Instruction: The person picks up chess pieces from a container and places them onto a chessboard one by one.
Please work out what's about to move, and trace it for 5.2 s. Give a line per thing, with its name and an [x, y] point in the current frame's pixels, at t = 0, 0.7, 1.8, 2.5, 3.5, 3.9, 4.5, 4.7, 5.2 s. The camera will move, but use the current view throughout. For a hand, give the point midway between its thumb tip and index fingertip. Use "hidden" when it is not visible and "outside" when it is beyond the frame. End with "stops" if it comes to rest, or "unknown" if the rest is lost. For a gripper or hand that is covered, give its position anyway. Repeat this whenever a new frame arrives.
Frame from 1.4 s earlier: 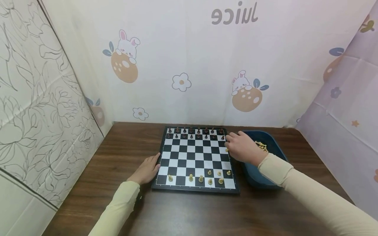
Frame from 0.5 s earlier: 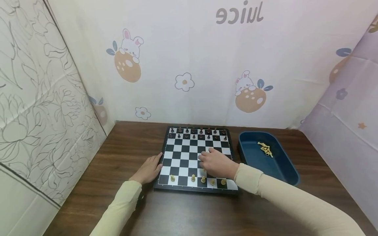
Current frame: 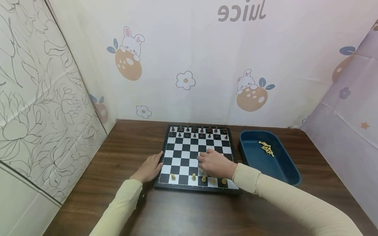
cream chess bishop: hidden hidden hidden hidden hidden hidden [233, 149] [223, 153] [195, 165]
right hand: [207, 171] [228, 161] [269, 144] [270, 148] [269, 149] [265, 148] [240, 148] [230, 153] [202, 164]

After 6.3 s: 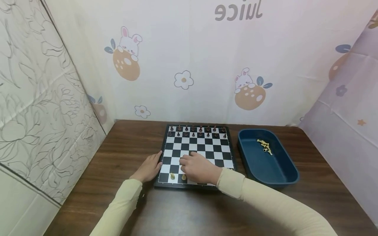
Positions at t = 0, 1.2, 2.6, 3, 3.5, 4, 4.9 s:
right hand: [190, 173] [254, 139] [276, 151] [275, 151] [276, 151] [266, 149] [203, 158]

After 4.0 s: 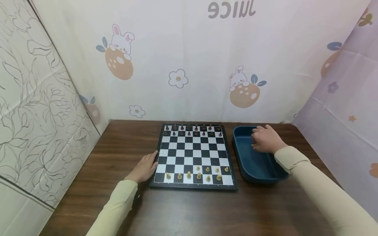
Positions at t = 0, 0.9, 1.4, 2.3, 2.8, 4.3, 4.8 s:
cream chess pawn: hidden [194, 159] [188, 167] stops
right hand: [261, 146] [199, 157] [192, 165] [229, 151] [265, 143] [266, 146] [245, 141]

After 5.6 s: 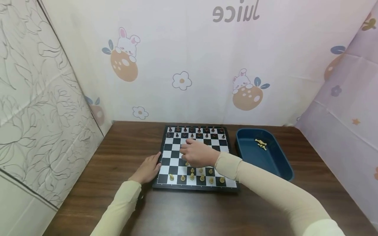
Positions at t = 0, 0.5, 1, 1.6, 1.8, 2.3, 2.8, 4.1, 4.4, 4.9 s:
cream chess pawn: [187, 163] [181, 170] stops
cream chess pawn: hidden hidden hidden hidden hidden hidden hidden [244, 137] [221, 140] [182, 159]
right hand: [191, 161] [185, 167] [221, 151] [268, 143] [271, 146] [271, 147] [272, 148] [254, 140] [230, 143] [188, 159]

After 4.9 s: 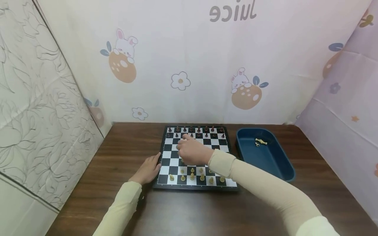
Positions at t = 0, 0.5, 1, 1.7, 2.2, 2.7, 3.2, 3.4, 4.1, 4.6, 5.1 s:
cream chess pawn: [181, 159] [171, 169] stops
cream chess pawn: hidden hidden hidden hidden hidden hidden [237, 133] [217, 137] [168, 160] [165, 170] [165, 171]
right hand: [188, 159] [175, 168] [200, 154] [264, 141] [262, 143] [264, 143] [242, 136] [221, 141] [173, 165] [171, 167] [234, 145]

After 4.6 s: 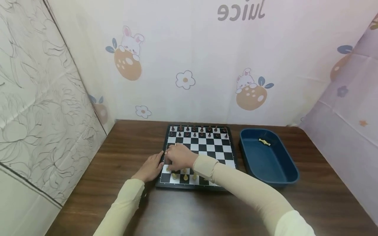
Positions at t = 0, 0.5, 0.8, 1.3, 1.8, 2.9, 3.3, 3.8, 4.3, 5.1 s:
cream chess rook: hidden hidden hidden hidden hidden [262, 139] [251, 136] [225, 142] [194, 153] [165, 174]
right hand: [174, 166] [238, 145] [267, 144] [268, 143] [267, 141] [269, 143] [257, 137] [231, 144] [199, 155] [171, 176]

